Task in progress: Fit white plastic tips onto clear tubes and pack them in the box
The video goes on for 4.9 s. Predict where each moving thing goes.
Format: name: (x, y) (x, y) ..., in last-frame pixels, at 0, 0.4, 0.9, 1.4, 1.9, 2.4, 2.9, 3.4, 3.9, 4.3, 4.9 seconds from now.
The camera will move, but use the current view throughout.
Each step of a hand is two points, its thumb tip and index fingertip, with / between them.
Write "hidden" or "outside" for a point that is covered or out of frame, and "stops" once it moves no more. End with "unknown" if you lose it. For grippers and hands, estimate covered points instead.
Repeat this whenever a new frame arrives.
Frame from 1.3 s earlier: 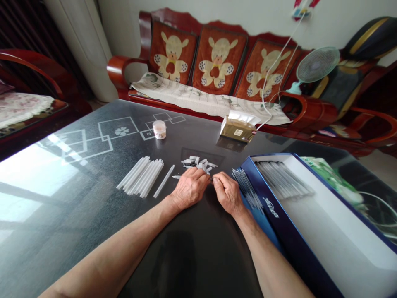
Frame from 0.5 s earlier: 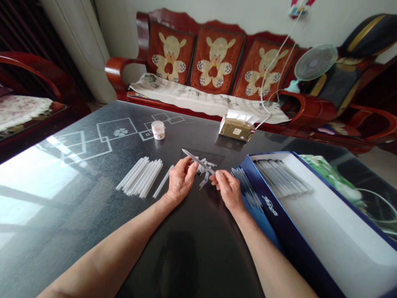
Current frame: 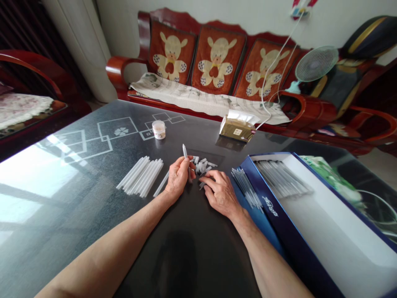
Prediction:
translucent pen tube: (187, 162) (197, 168) (201, 177) (202, 176) (201, 176) (201, 177) (200, 177) (201, 178) (206, 178) (213, 187) (294, 178)
white plastic cap: (202, 184) (213, 172) (216, 174) (216, 173) (214, 173) (213, 175) (213, 176) (212, 177) (213, 179) (222, 189) hidden
left hand: (190, 157)/(193, 159) (200, 168)/(203, 160) (206, 180)/(210, 172) (205, 178)/(207, 178) (206, 179)/(205, 181) (207, 180)/(205, 182) (203, 180)/(203, 182) (204, 181)/(203, 181) (209, 181)/(209, 175) (213, 190)/(216, 177) (202, 177)/(209, 171)
right hand: (207, 186)/(200, 181) (217, 175)/(214, 171) (222, 173)/(216, 169) (221, 173)/(216, 166) (219, 171)/(217, 170) (217, 171)/(215, 172) (216, 171)/(216, 173) (216, 171)/(216, 175) (215, 180)/(211, 180) (222, 188)/(218, 189) (308, 179)/(303, 180)

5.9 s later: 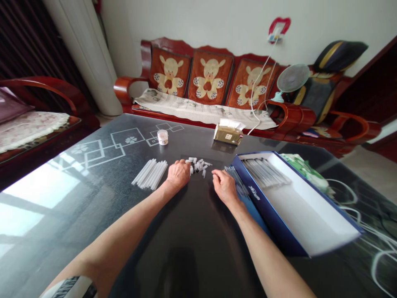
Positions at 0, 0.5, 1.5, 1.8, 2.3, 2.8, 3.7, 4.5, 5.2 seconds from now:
translucent pen tube: (170, 176) (170, 174) (201, 175) (201, 173) (200, 174) (199, 172) (190, 173) (186, 171) (187, 170)
thin pen refill: hidden hidden hidden hidden (230, 174) (228, 175) (212, 167) (207, 163) (203, 166)
left hand: (187, 168)/(188, 168) (174, 175)/(177, 173) (204, 175)/(209, 169) (204, 175)/(208, 170) (209, 175)/(205, 176) (207, 174)/(209, 168) (205, 172)/(204, 171) (202, 169)/(201, 169) (198, 168)/(202, 162)
right hand: (217, 175)/(212, 172) (215, 179)/(210, 177) (220, 178)/(216, 172) (225, 177)/(224, 172) (228, 174)/(229, 177) (224, 167)/(224, 169) (213, 164)/(209, 166) (220, 161)/(221, 160) (205, 167)/(202, 165)

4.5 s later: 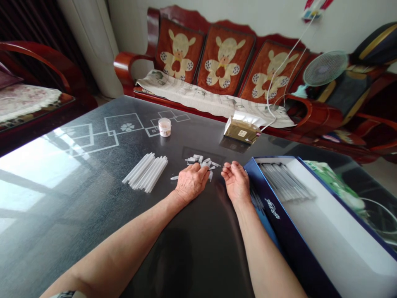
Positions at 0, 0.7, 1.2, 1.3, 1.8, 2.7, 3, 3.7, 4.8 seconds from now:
left hand: (209, 172)/(207, 170) (205, 170)/(209, 163) (196, 161)/(199, 153) (197, 162)/(200, 154) (196, 162)/(200, 155) (206, 170)/(207, 167) (206, 171)/(209, 168) (207, 171)/(209, 168) (210, 174)/(212, 171)
right hand: (233, 164)/(234, 163) (213, 170)/(210, 168) (208, 177)/(201, 172) (207, 178)/(201, 173) (202, 182)/(200, 179) (212, 171)/(210, 167) (212, 171)/(210, 168) (212, 172)/(210, 168) (216, 169)/(213, 178)

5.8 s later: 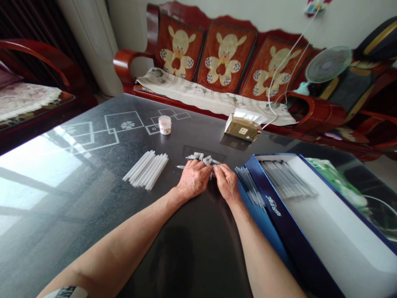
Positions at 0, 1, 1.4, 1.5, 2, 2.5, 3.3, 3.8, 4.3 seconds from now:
translucent pen tube: (195, 168) (206, 157) (193, 158) (191, 158) (202, 161) (208, 171) (207, 170) (204, 171) (204, 171)
white plastic cap: hidden hidden (209, 168) (213, 168) (220, 165) (221, 166) (219, 166) (216, 168) (214, 168)
left hand: (211, 171)/(212, 169) (208, 164)/(207, 162) (197, 152)/(199, 162) (195, 152)/(197, 163) (205, 161)/(207, 160) (211, 174)/(215, 166) (212, 171)/(209, 174) (210, 173)/(206, 174) (208, 173)/(206, 173)
right hand: (216, 167)/(213, 173) (224, 163)/(219, 167) (209, 172)/(209, 170) (211, 171)/(213, 165) (221, 166)/(219, 160) (228, 161)/(228, 159) (225, 164)/(222, 159) (221, 164)/(218, 163) (218, 162)/(216, 163)

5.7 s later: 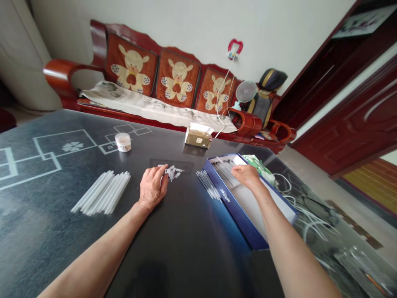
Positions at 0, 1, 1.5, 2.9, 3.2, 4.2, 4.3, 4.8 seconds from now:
translucent pen tube: hidden hidden hidden (90, 185) (96, 184) (135, 180) (141, 182) (167, 188)
translucent pen tube: hidden hidden hidden (147, 209) (150, 218) stops
left hand: (166, 174)/(168, 166) (155, 171)/(160, 168) (131, 178)/(127, 167) (92, 187)/(93, 179) (97, 182)/(96, 183) (136, 183)/(137, 184) (144, 183)/(144, 176) (167, 193)/(170, 187)
right hand: (233, 172)/(230, 173) (188, 182)/(185, 182) (188, 181)/(185, 182) (189, 182)/(185, 182) (189, 182)/(185, 183) (167, 204)/(156, 206) (167, 200)/(158, 202) (177, 181)/(177, 177)

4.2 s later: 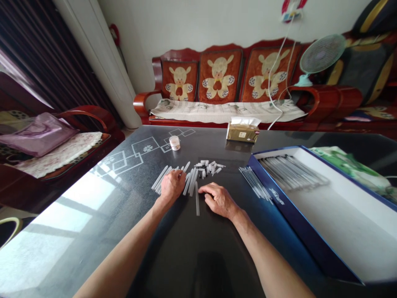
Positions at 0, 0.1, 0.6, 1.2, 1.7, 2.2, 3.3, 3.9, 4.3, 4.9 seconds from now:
translucent pen tube: (183, 172) (187, 173) (208, 180) (207, 174) (205, 173) (206, 175) (201, 173) (200, 174) (195, 175) (193, 171)
thin pen refill: hidden hidden hidden hidden hidden (246, 178) (233, 170) (221, 170) (219, 167) (213, 166)
left hand: (184, 174)/(185, 175) (189, 174)/(190, 169) (207, 184)/(210, 180) (202, 166)/(198, 164) (213, 170)/(212, 165) (217, 175)/(217, 169) (213, 173)/(214, 169) (214, 174)/(214, 172) (210, 171)/(210, 172) (205, 168)/(208, 161)
right hand: (208, 194)/(199, 194) (208, 191)/(200, 191) (217, 175)/(217, 172) (215, 178)/(217, 179) (216, 178)/(214, 178) (242, 178)/(242, 176) (225, 166)/(225, 162) (222, 166)/(216, 168) (227, 163)/(225, 162) (221, 166)/(218, 165)

